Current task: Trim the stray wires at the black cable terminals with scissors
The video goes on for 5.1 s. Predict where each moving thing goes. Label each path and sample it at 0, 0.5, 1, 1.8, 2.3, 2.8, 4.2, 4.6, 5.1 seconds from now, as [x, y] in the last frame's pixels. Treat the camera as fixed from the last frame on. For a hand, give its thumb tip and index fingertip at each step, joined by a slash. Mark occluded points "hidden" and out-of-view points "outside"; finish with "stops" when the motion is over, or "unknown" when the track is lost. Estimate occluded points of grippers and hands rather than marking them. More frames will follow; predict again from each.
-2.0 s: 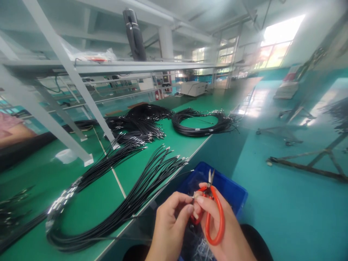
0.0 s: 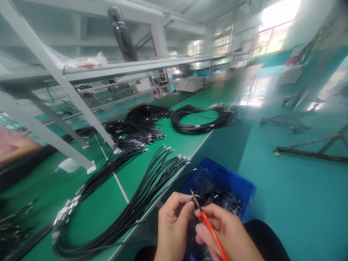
orange-handled scissors: [207, 223] [209, 227] [210, 221] [222, 209] [220, 219] [214, 222] [247, 183] [238, 202] [241, 207]
black cable with terminal: hidden hidden hidden hidden hidden hidden [126, 230] [152, 222] [153, 223]
left hand: [193, 203]/[196, 205] [192, 201]/[193, 204] [193, 202]/[195, 206] [201, 209]/[204, 218] [191, 205]/[187, 209] [194, 209]/[190, 212] [162, 198]/[163, 194] [210, 204]/[218, 205] [213, 213]/[219, 217]
right hand: [192, 226]/[193, 220] [195, 235]/[199, 231] [196, 222]/[199, 224] [202, 200]/[210, 191] [210, 228]/[202, 214] [208, 229]/[202, 225] [229, 174]/[233, 169] [219, 194]/[224, 184] [220, 196]/[225, 187]

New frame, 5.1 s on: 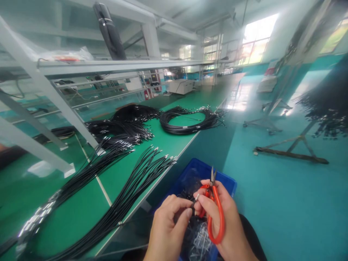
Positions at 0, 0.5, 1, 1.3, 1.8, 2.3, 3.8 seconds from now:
orange-handled scissors: [215, 201] [201, 204] [199, 203] [197, 201] [196, 199] [188, 212] [187, 222]
black cable with terminal: [133, 223] [127, 223] [126, 223] [121, 224] [125, 222] stops
left hand: [192, 209]/[197, 212] [185, 200]/[183, 208] [178, 200]/[178, 204] [167, 202]/[176, 198] [179, 208]/[181, 216] [180, 207]/[178, 215] [175, 203]/[177, 205]
right hand: [198, 193]/[204, 184] [185, 198]/[191, 190] [186, 198]/[189, 190] [184, 195]/[188, 187] [180, 192]/[187, 183] [183, 201]/[185, 188] [171, 226]/[173, 218]

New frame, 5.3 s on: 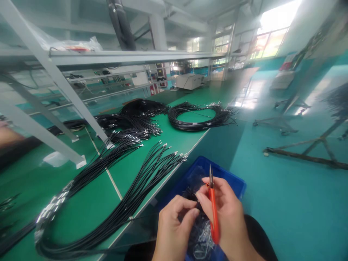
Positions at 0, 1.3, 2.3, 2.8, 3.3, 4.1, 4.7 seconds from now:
orange-handled scissors: [213, 202] [212, 205] [210, 219] [213, 223] stops
black cable with terminal: [140, 217] [139, 219] [131, 221] [134, 221] stops
left hand: [197, 208]/[199, 212] [196, 206]/[196, 213] [189, 205]/[189, 209] [190, 206]/[189, 209] [188, 205]/[188, 209] stops
right hand: [198, 192]/[205, 181] [195, 199]/[201, 187] [204, 232]/[198, 232] [208, 234]/[201, 225] [205, 230]/[199, 225] unknown

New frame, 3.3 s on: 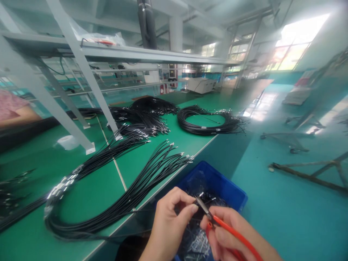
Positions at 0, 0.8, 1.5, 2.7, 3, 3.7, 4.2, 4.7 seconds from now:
orange-handled scissors: [219, 225] [219, 226] [219, 227] [197, 239] [215, 242] [240, 210] [222, 209] [221, 210]
black cable with terminal: hidden hidden hidden [125, 207] [146, 222] [156, 210] [150, 207] [146, 210]
left hand: [195, 205]/[195, 209] [194, 205]/[197, 212] [194, 203]/[196, 210] [163, 185]/[165, 179] [220, 211]/[230, 213] [213, 211]/[211, 219] [208, 203]/[205, 208] [204, 203]/[201, 209]

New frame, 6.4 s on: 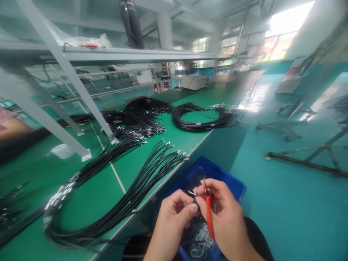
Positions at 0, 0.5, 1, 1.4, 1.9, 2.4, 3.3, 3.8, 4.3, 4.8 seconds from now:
orange-handled scissors: [209, 207] [224, 211] [217, 208] [219, 209] [208, 205] [203, 218] [205, 218] [204, 214] [219, 205] [216, 203]
left hand: [200, 205]/[192, 212] [194, 202]/[195, 207] [197, 206]/[199, 212] [195, 203]/[194, 209] [192, 199]/[192, 204] [187, 195]/[188, 196] [189, 194]/[189, 195] [190, 195]/[192, 198] [195, 198]/[196, 203] [196, 202]/[195, 210]
right hand: [199, 195]/[203, 185] [210, 198]/[217, 187] [203, 195]/[210, 185] [209, 198]/[213, 185] [207, 201]/[204, 193] [187, 225]/[189, 218] [196, 225]/[196, 224] [191, 219]/[194, 219] [204, 199]/[210, 188] [197, 196]/[204, 187]

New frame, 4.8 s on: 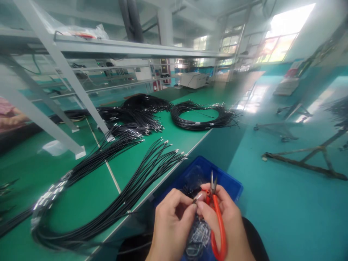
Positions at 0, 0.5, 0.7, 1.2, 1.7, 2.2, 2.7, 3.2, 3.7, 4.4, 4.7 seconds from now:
orange-handled scissors: [215, 207] [212, 219] [213, 222] [209, 217] [223, 211] [215, 209] [184, 220] [198, 218] [226, 203] [234, 209] [221, 210]
black cable with terminal: [139, 211] [133, 214] [132, 213] [132, 213] [134, 214] [137, 219] hidden hidden hidden hidden hidden
black cable with terminal: hidden hidden hidden hidden hidden hidden hidden [100, 215] [138, 210] [145, 220] [142, 222]
left hand: [194, 205]/[193, 214] [189, 201]/[184, 204] [189, 202]/[184, 205] [190, 204]/[186, 206] [198, 216]/[195, 218] [199, 237]/[198, 228] [136, 219]/[135, 225] [138, 188]/[139, 191] [205, 201]/[212, 202] [210, 215]/[210, 223] [205, 206]/[199, 207]
right hand: [195, 199]/[203, 189] [211, 229]/[200, 224] [211, 235]/[201, 227] [204, 227]/[195, 220] [208, 219]/[206, 202] [203, 199]/[205, 188] [184, 218]/[182, 210] [194, 218]/[193, 212] [209, 194]/[213, 184] [214, 198]/[219, 189] [205, 201]/[208, 193]

